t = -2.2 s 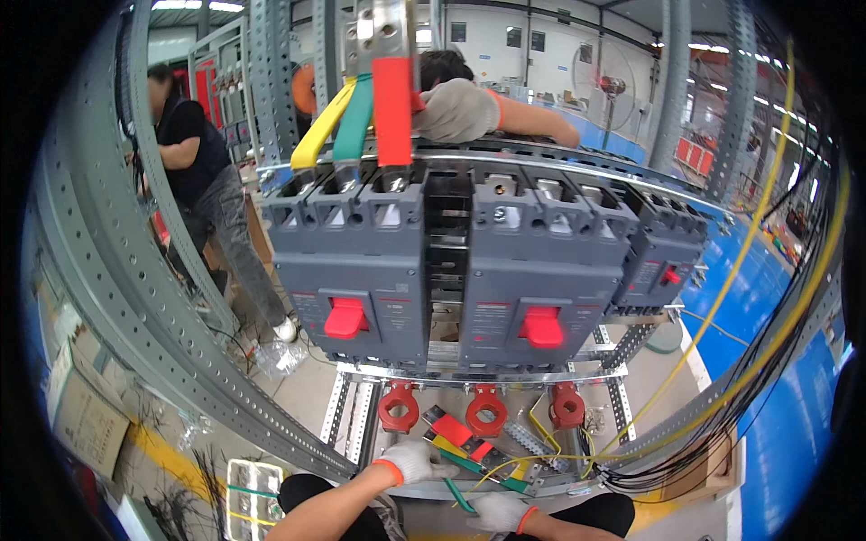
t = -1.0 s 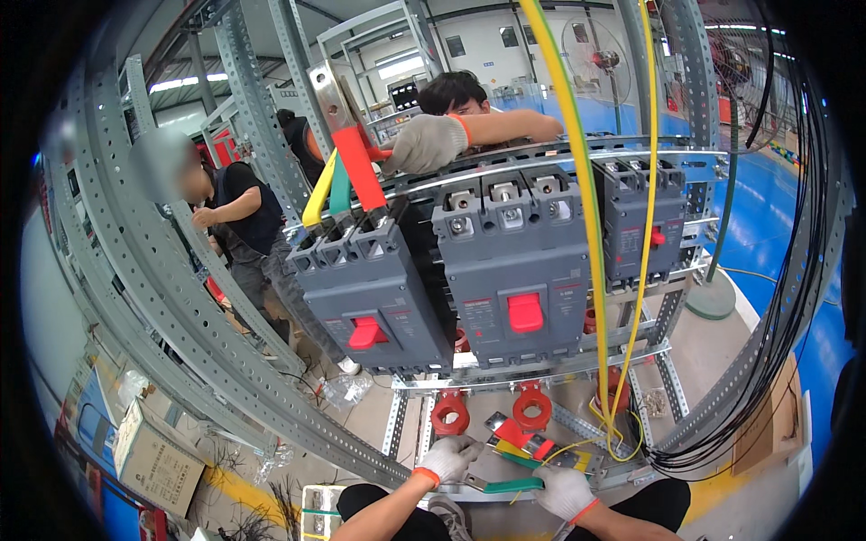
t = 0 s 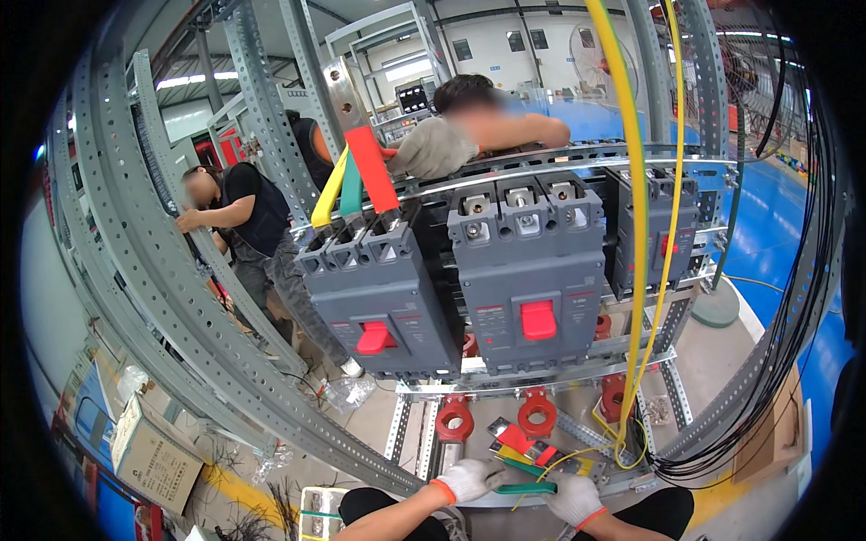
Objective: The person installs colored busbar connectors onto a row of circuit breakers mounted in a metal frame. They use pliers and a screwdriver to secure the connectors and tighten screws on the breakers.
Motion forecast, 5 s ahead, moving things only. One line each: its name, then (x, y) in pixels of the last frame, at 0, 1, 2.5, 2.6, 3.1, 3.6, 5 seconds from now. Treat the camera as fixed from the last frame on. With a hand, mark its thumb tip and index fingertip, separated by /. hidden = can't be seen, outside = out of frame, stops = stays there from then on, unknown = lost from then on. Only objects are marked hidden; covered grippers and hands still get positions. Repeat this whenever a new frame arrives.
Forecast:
left hand: (506, 475)/(501, 472) (513, 483)/(495, 488) (505, 458)/(498, 455) (509, 462)/(504, 459) (519, 472)/(516, 475) (518, 471)/(499, 469) (519, 458)/(496, 484)
right hand: (543, 491)/(550, 487) (549, 489)/(555, 480) (541, 495)/(552, 482) (547, 490)/(556, 474) (519, 538)/(540, 540) (531, 526)/(530, 520) (539, 497)/(547, 488)

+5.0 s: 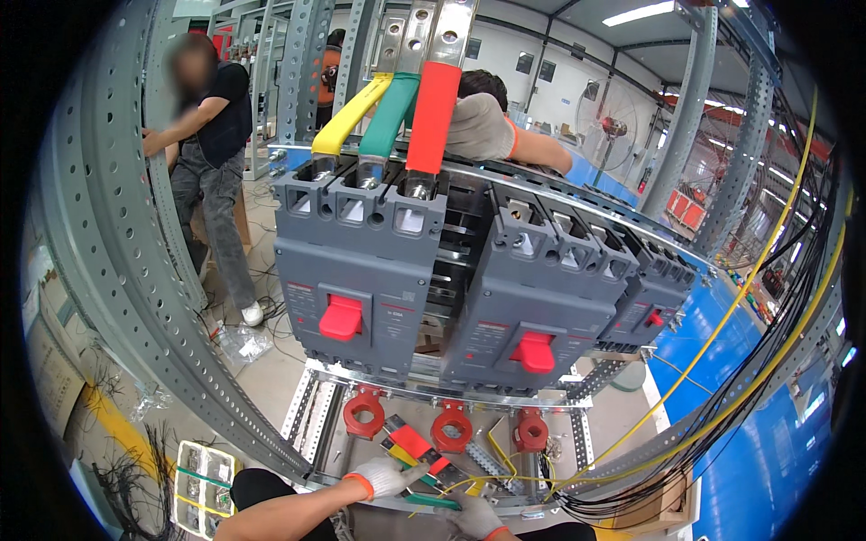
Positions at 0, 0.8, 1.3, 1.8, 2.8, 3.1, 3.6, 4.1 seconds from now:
green-sleeved bent busbar: (432, 502) (437, 503) (437, 516) (433, 518) (433, 536) (419, 528) (437, 524) (432, 525)
left hand: (429, 469)/(396, 488) (436, 480)/(415, 484) (428, 536)/(409, 523) (418, 521)/(417, 505) outside/(415, 535) (395, 517)/(396, 513) (403, 535)/(406, 529) (403, 529)/(410, 518)
right hand: (439, 510)/(446, 501) (453, 518)/(452, 502) (457, 513)/(459, 510) (445, 524)/(439, 521) (446, 537)/(453, 535) outside (455, 518)/(457, 519) (445, 535)/(451, 530)

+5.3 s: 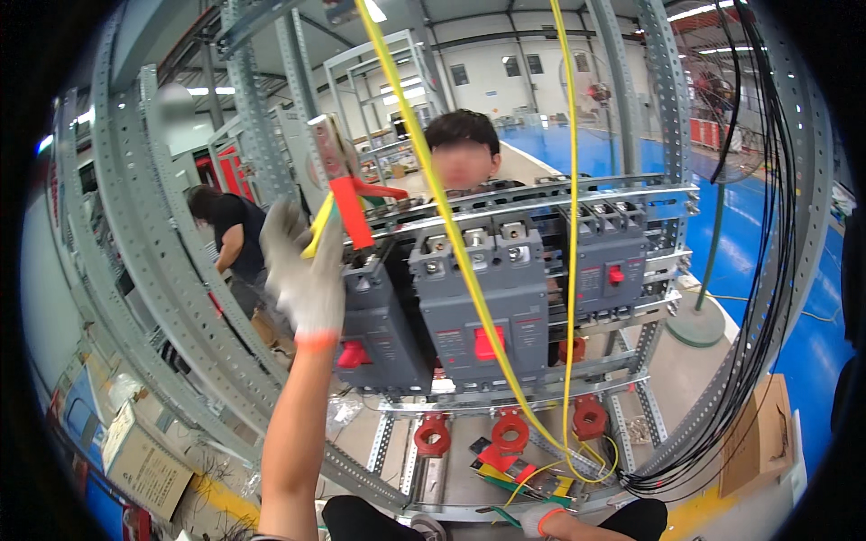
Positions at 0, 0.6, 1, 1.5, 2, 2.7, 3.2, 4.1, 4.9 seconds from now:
green-sleeved bent busbar: (507, 517) (505, 527) (518, 520) (523, 517) (504, 512) (512, 509) (499, 480) (464, 198) (474, 208)
left hand: (329, 231)/(290, 217) (358, 166)/(352, 169) (358, 162)/(336, 165) (364, 159)/(356, 159) (357, 149)/(342, 166) (356, 188)/(344, 175) (338, 191)/(338, 187) (340, 223)/(324, 223) (328, 236)/(330, 225)
right hand: (522, 525)/(523, 524) (523, 535)/(524, 534) (536, 535)/(539, 532) (540, 532)/(540, 531) (522, 525)/(524, 524) (524, 523)/(528, 521) (484, 526)/(488, 514) (478, 213)/(498, 209) (540, 188)/(563, 198)

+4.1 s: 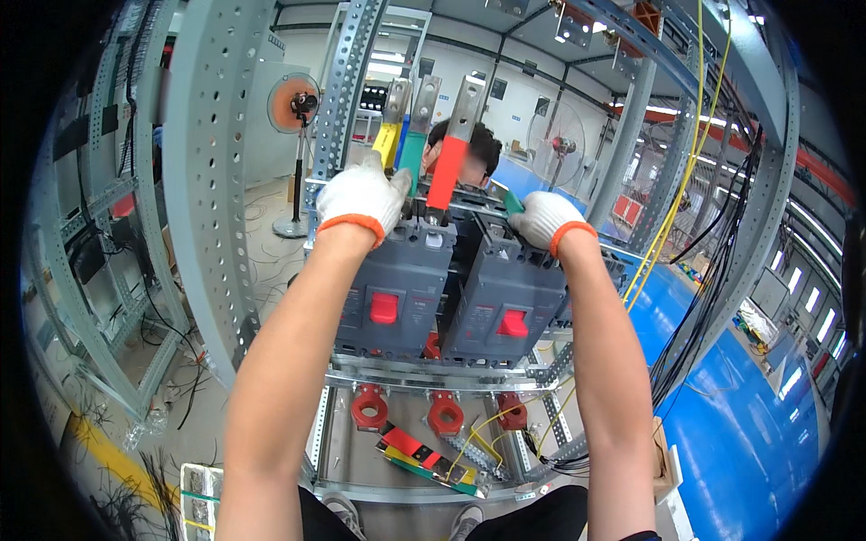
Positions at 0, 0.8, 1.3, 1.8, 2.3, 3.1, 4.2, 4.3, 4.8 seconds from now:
green-sleeved bent busbar: hidden hidden hidden hidden hidden hidden (531, 169) (531, 169) (553, 188)
left hand: (403, 173)/(369, 163) (362, 176)/(358, 166) (326, 155)/(323, 159) (316, 131)/(315, 146) (327, 130)/(323, 136) (368, 162)/(345, 164) (366, 161)/(345, 169) (369, 162)/(350, 169) (368, 174)/(357, 173)
right hand: (519, 219)/(528, 222) (553, 219)/(559, 231) (547, 222)/(552, 227) (563, 213)/(561, 215) (554, 205)/(556, 202) (560, 220)/(560, 227) (549, 217)/(584, 193) (549, 217)/(584, 193) (548, 207)/(565, 176)

